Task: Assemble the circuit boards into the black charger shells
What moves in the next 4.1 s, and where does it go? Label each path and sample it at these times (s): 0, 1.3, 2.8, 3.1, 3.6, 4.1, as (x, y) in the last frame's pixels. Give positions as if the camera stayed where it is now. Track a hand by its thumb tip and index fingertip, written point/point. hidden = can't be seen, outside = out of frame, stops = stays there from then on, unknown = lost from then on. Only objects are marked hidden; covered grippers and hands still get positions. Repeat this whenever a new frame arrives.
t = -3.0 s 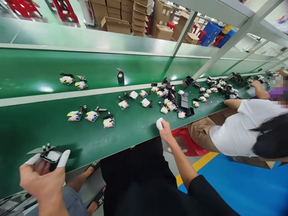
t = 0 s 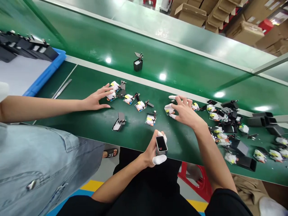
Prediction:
black charger shell: (161, 145) (157, 132) (156, 131) (156, 132) (157, 132) (152, 132)
circuit board with white paste and plug cap: (170, 110) (170, 133) (161, 132) (160, 132) (158, 131) (154, 127)
left hand: (167, 161)/(161, 143) (160, 143)/(160, 120) (164, 149)/(161, 121) (164, 151)/(160, 121) (162, 148)/(158, 122) (162, 143)/(152, 124)
right hand: (174, 114)/(167, 109) (169, 145)/(169, 128) (157, 147)/(165, 129) (157, 144)/(163, 128) (158, 144)/(167, 127) (157, 144)/(159, 139)

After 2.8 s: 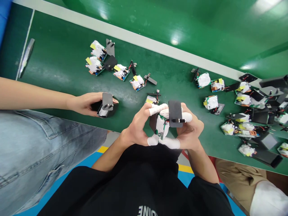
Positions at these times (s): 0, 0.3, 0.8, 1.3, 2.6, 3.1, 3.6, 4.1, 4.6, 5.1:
black charger shell: (155, 122) (155, 123) (157, 122) (150, 122) (177, 176) (175, 181) (178, 177) (174, 170) (160, 195) (165, 192)
circuit board with white paste and plug cap: (162, 126) (161, 125) (158, 122) (152, 116) hidden hidden hidden hidden hidden hidden
left hand: (164, 144)/(163, 109) (164, 147)/(162, 110) (163, 141)/(159, 109) (163, 138)/(150, 112) (126, 195)/(141, 151) (171, 215)/(165, 167) (173, 207)/(165, 161) (169, 192)/(162, 158) outside/(150, 189) outside/(147, 183)
right hand: (155, 142)/(169, 122) (155, 139)/(166, 120) (157, 137)/(172, 117) (156, 135)/(159, 134) (189, 189)/(184, 154) (193, 196)/(182, 160) (195, 194)/(184, 158) (178, 183)/(182, 163) (165, 195)/(166, 182) (167, 196)/(172, 179)

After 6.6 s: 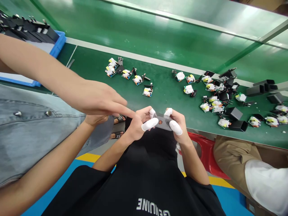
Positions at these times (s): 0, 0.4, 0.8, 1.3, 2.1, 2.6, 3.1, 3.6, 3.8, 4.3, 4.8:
black charger shell: (163, 122) (157, 120) (156, 121) (157, 121) (147, 123) (151, 115) (158, 115) (158, 116) (159, 117) (162, 116) (160, 114)
circuit board with white paste and plug cap: hidden hidden hidden hidden (149, 116) (155, 111) (161, 112) (162, 113) stops
left hand: (159, 119)/(152, 120) (160, 113)/(149, 114) (160, 113)/(149, 114) (159, 112)/(149, 115) (153, 129)/(148, 111) (154, 121)/(153, 111) (158, 118)/(158, 113) (158, 117)/(161, 113) (158, 116)/(161, 113) (157, 113)/(161, 112) (153, 114)/(161, 112)
right hand: (169, 121)/(168, 123) (155, 126)/(159, 126) (154, 126)/(158, 126) (155, 127)/(159, 127) (154, 131)/(153, 119) (158, 116)/(156, 117) (162, 119)/(159, 117) (159, 120)/(164, 119) (158, 121)/(164, 120) (160, 118)/(168, 124) (162, 118)/(168, 122)

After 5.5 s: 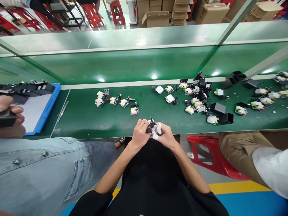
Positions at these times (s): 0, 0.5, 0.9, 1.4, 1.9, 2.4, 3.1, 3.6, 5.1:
left hand: (144, 130)/(149, 128) (145, 131)/(150, 128) (145, 131)/(150, 129) (147, 132)/(151, 129) (147, 131)/(149, 128) (148, 131)/(149, 129) (148, 130)/(150, 127) (151, 129)/(149, 129) (152, 131)/(154, 130)

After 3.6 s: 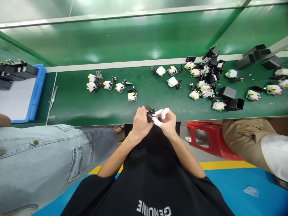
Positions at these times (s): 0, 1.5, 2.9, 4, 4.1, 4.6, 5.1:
black charger shell: (150, 117) (153, 116) (151, 116) (138, 118) (139, 118) (142, 117) (144, 118)
circuit board with white paste and plug cap: (153, 113) (158, 115) (155, 113) (141, 115) (142, 115) (144, 115) (147, 115)
left hand: (151, 116)/(148, 116) (151, 118)/(153, 117) (147, 118)/(150, 115) (136, 120)/(137, 117) (134, 121)/(137, 117) (137, 123)/(140, 117) (140, 123)/(143, 118)
right hand: (152, 119)/(164, 119) (156, 123)/(165, 119) (156, 124)/(167, 122) (145, 122)/(143, 123) (145, 122)/(144, 125) (148, 122)/(149, 125) (150, 123)/(151, 126)

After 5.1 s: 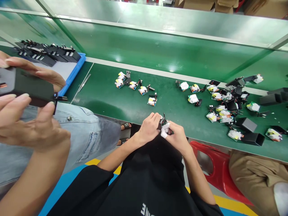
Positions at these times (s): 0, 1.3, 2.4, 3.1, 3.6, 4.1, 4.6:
right hand: (165, 131)/(166, 133) (164, 134)/(171, 134) (166, 133)/(173, 134) (166, 133)/(174, 134) (165, 135)/(172, 134) stops

